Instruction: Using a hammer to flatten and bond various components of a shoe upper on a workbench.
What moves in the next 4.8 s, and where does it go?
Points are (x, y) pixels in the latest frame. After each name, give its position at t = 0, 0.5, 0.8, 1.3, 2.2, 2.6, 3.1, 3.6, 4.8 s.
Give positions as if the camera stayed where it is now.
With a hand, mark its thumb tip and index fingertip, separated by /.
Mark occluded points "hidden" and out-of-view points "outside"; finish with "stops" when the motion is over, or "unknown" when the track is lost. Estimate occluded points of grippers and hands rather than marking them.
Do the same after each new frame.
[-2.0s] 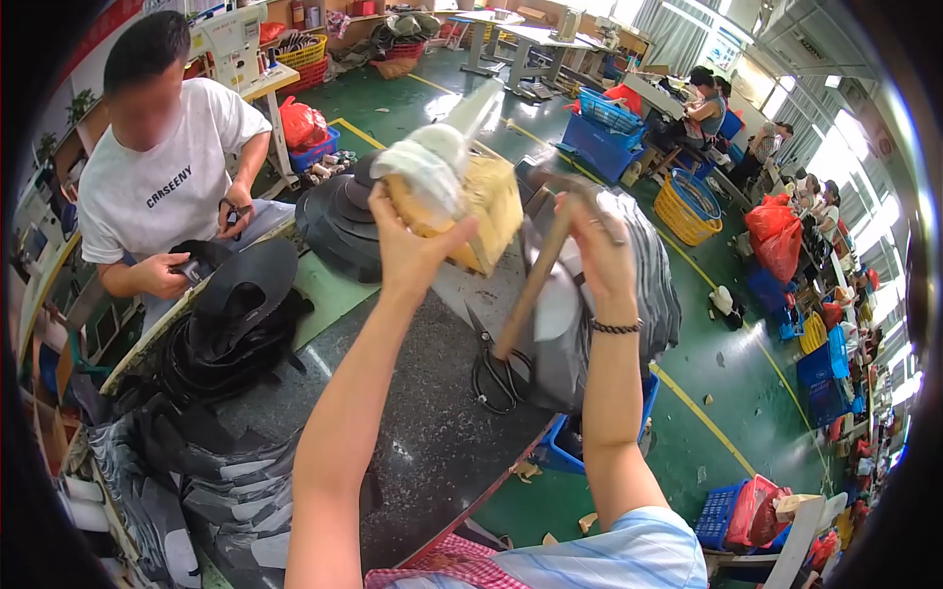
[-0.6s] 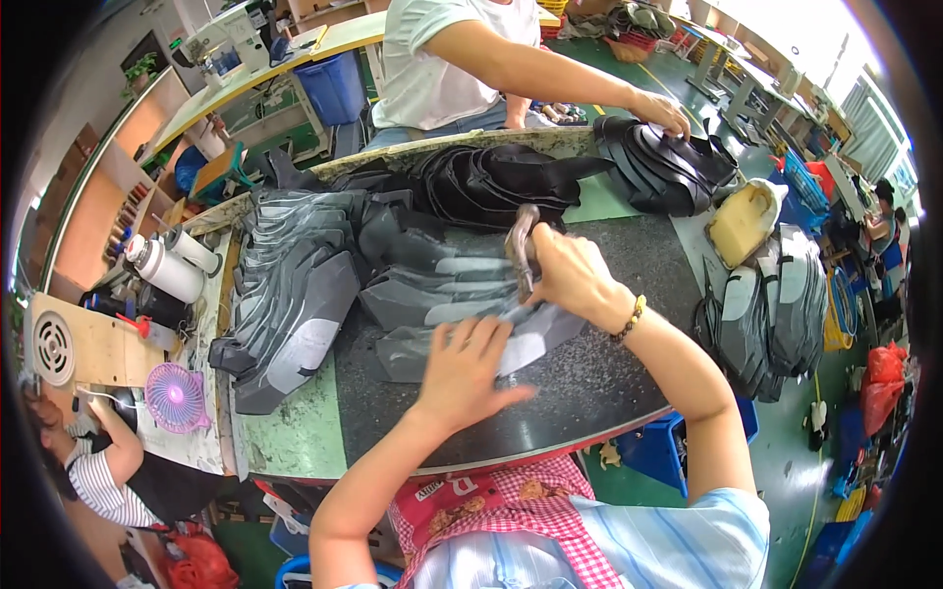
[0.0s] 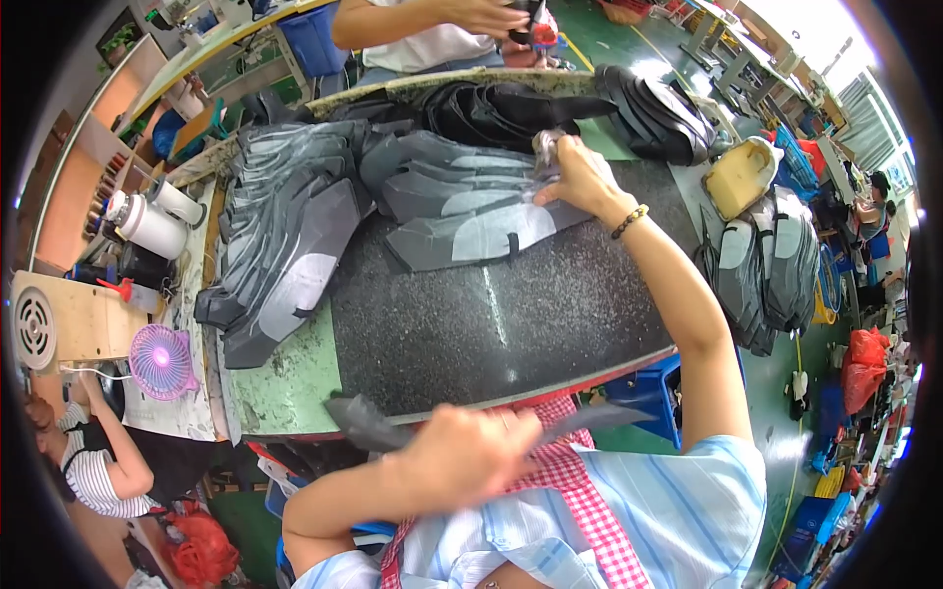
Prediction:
wooden-handled hammer: (547, 153) (560, 363) (554, 375) (555, 363) (561, 307) (545, 330) (531, 342) (513, 362) (454, 393)
grey shoe upper piece: (479, 430) (477, 383) (474, 379) (467, 382) (494, 380) (487, 382) (474, 382) (465, 392) (440, 405)
left hand: (531, 466)/(512, 439) (480, 381)/(450, 372) (467, 386)/(447, 373) (507, 311)/(507, 298) (503, 361)/(502, 334) (489, 367)/(493, 342) (461, 380)/(460, 359) (447, 391)/(446, 373) (394, 406)/(390, 401)
right hand: (540, 201)/(561, 152) (546, 378)/(554, 359) (546, 390)/(550, 376) (536, 378)/(549, 357) (547, 323)/(548, 307) (543, 339)/(535, 319) (522, 357)/(519, 331) (512, 377)/(501, 358) (457, 399)/(442, 393)

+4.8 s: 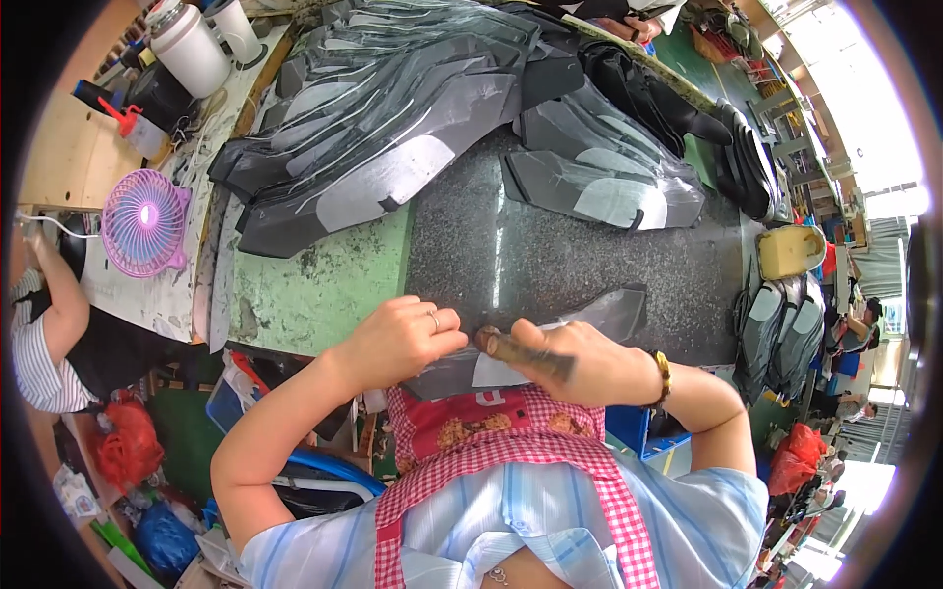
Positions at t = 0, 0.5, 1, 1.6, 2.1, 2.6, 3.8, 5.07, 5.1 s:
wooden-handled hammer: (528, 355) (506, 344) (503, 334) (441, 344) (627, 287) (714, 286) (686, 258) (635, 304) (638, 304)
grey shoe upper piece: (508, 364) (498, 363) (497, 368) (537, 335) (527, 353) (393, 280) (345, 329) stops
grey shoe upper piece: (607, 197) (607, 197) (607, 197) (607, 197) (607, 197) (607, 197) (521, 356) (537, 365) (537, 366)
left hand: (448, 351)/(445, 343) (424, 345)/(423, 339) (425, 362)/(420, 344) (416, 360)/(406, 349) (527, 392)/(546, 328) (324, 352)/(320, 308) (504, 362)/(468, 344) (554, 344)/(562, 321) (554, 349)/(562, 325)
right hand: (529, 363)/(512, 351) (490, 360)/(484, 343) (478, 358)/(480, 334) (452, 357)/(440, 331) (581, 265)/(570, 245) (709, 252)/(703, 257) (653, 280)/(643, 253) (617, 325)/(606, 310) (618, 323)/(608, 307)

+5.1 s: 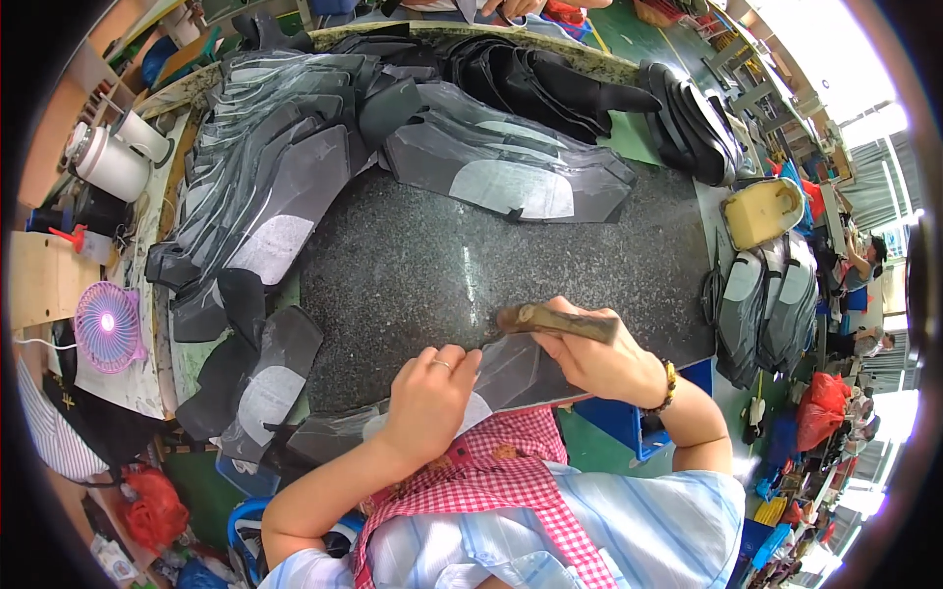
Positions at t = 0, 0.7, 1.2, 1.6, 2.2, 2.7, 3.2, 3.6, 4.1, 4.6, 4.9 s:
wooden-handled hammer: (560, 322) (519, 367) (559, 317) (542, 303) (513, 345) (529, 322) (540, 338) (553, 339) (522, 332) (498, 350) (483, 360)
grey shoe upper piece: (460, 403) (454, 419) (482, 371) (491, 368) (475, 383) (489, 374) (470, 390) (521, 330) (514, 343) (508, 340) (507, 336)
left hand: (474, 384)/(479, 358) (453, 400)/(454, 388) (472, 367)/(459, 339) (466, 378)/(467, 349) (443, 402)/(444, 383) (465, 376)/(462, 370) (408, 404)/(414, 396) (467, 341)/(468, 330) (428, 384)/(447, 351) (427, 387)/(427, 369) (414, 392)/(400, 372)
right hand: (538, 348)/(523, 332) (506, 381)/(501, 356) (547, 338)/(536, 324) (533, 335)/(503, 316) (499, 367)/(471, 341) (514, 343)/(505, 328) (503, 357)/(506, 327) (542, 368)/(532, 350) (512, 353)/(497, 337) (492, 376)/(462, 343) (476, 378)/(459, 357)

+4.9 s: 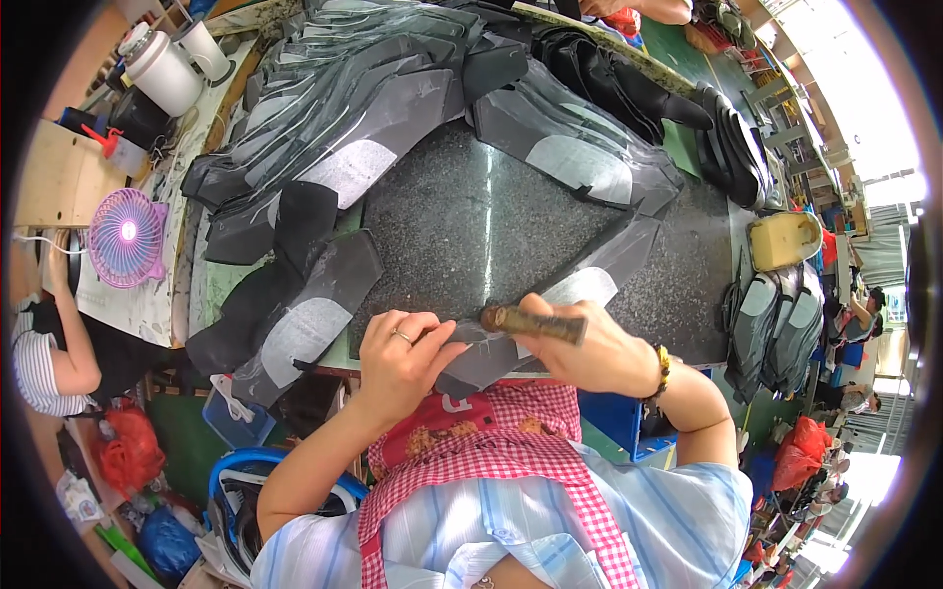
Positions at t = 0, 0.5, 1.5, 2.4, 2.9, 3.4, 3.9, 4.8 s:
wooden-handled hammer: (536, 324) (521, 323) (693, 268) (390, 18) (455, 17) (362, 62) (578, 360) (626, 311)
grey shoe upper piece: (305, 328) (305, 328) (305, 328) (172, 323) hidden hidden hidden hidden
grey shoe upper piece: (560, 305) (560, 309) (278, 326) (220, 317) (230, 316) stops
grey shoe upper piece: (346, 165) (346, 165) (346, 165) (346, 165) (395, 179) (621, 382) (480, 354) (473, 361)
left hand: (456, 350)/(450, 325) (457, 356)/(453, 332) (269, 386)/(257, 366) (268, 352)/(204, 360) (378, 211)/(353, 168) (618, 390)/(602, 363) (487, 338)/(475, 318) (524, 320)/(532, 312)
right hand: (525, 341)/(514, 318) (502, 344)/(494, 324) (695, 223)/(687, 211) (376, 57)/(390, 15) (416, 80)/(419, 5) (381, 121)/(382, 55) (551, 378)/(541, 348) (600, 323)/(597, 299)

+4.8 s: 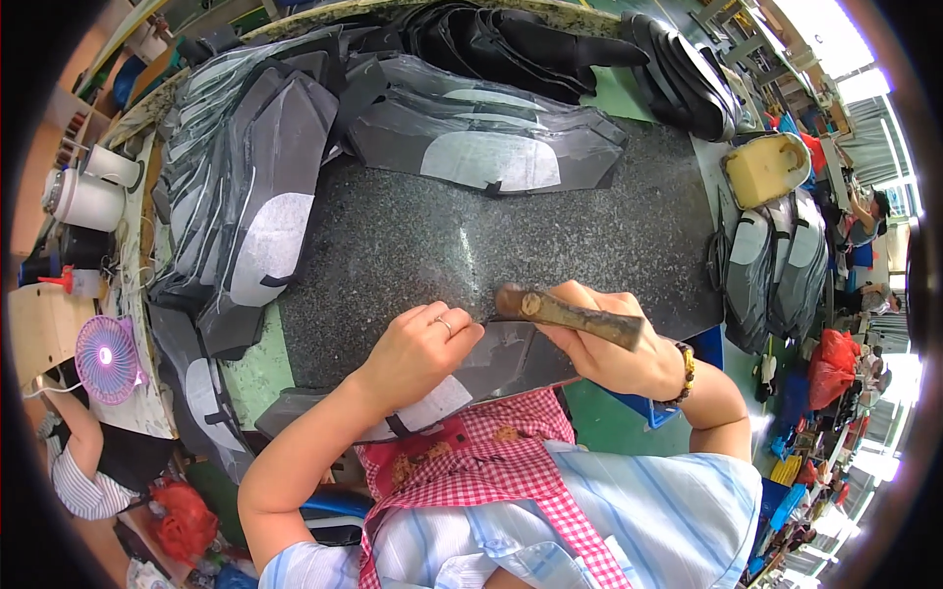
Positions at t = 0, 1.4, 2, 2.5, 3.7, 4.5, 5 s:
wooden-handled hammer: (572, 317) (535, 304) (535, 302) (500, 324) (498, 348) (458, 353) (462, 321)
grey shoe upper piece: (427, 395) (462, 369) (472, 365) (450, 383) (481, 364) (478, 355) (468, 373)
left hand: (467, 343)/(472, 333) (465, 343)/(462, 329) (447, 376)/(448, 347) (413, 392)/(411, 375) (401, 392)/(411, 366) (399, 393)/(387, 380) (451, 407)/(430, 387)
right hand: (542, 337)/(533, 311) (516, 322)/(501, 303) (521, 337)/(509, 314) (486, 356)/(461, 335) (482, 367)/(450, 343) (443, 374)/(423, 357) (444, 354)/(425, 333)

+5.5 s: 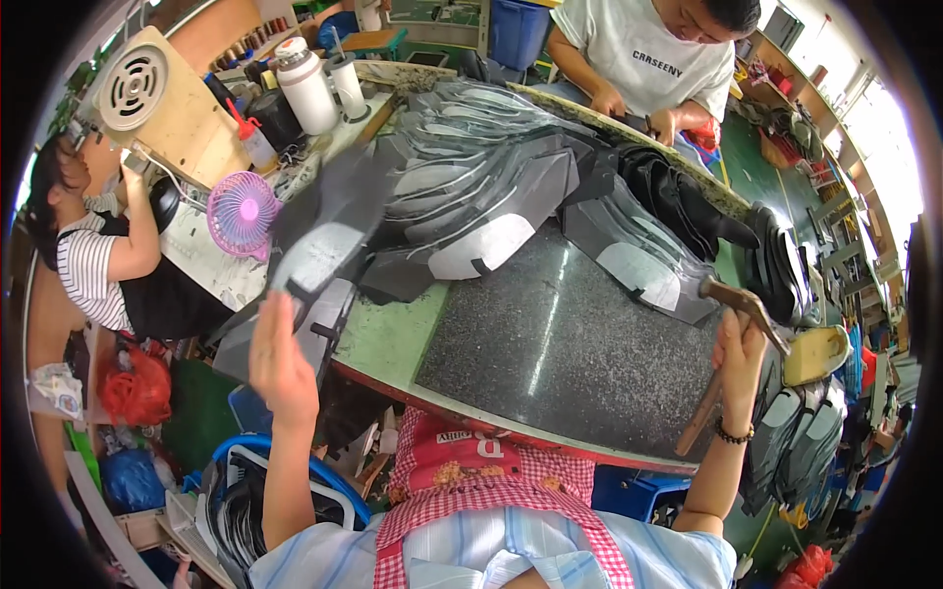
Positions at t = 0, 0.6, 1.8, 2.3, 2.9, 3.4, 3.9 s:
wooden-handled hammer: (729, 353) (524, 145) (520, 134) (612, 417) (623, 385) (615, 365) (606, 373)
grey shoe upper piece: (317, 253) (304, 295) stops
grey shoe upper piece: (479, 243) (477, 250) (546, 432) (504, 418) (501, 420) (510, 418) (486, 424)
left hand: (289, 328)/(284, 299) (522, 247)/(501, 194) (586, 453)/(592, 421) (534, 408)/(541, 372) (547, 375)/(555, 371) (536, 394)/(548, 374) (535, 403)/(548, 382)
right hand: (725, 311)/(725, 300) (502, 179)/(508, 131) (513, 175)/(511, 129) (589, 426)/(590, 408) (604, 396)/(607, 378) (596, 381)/(601, 369) (587, 389)/(582, 371)

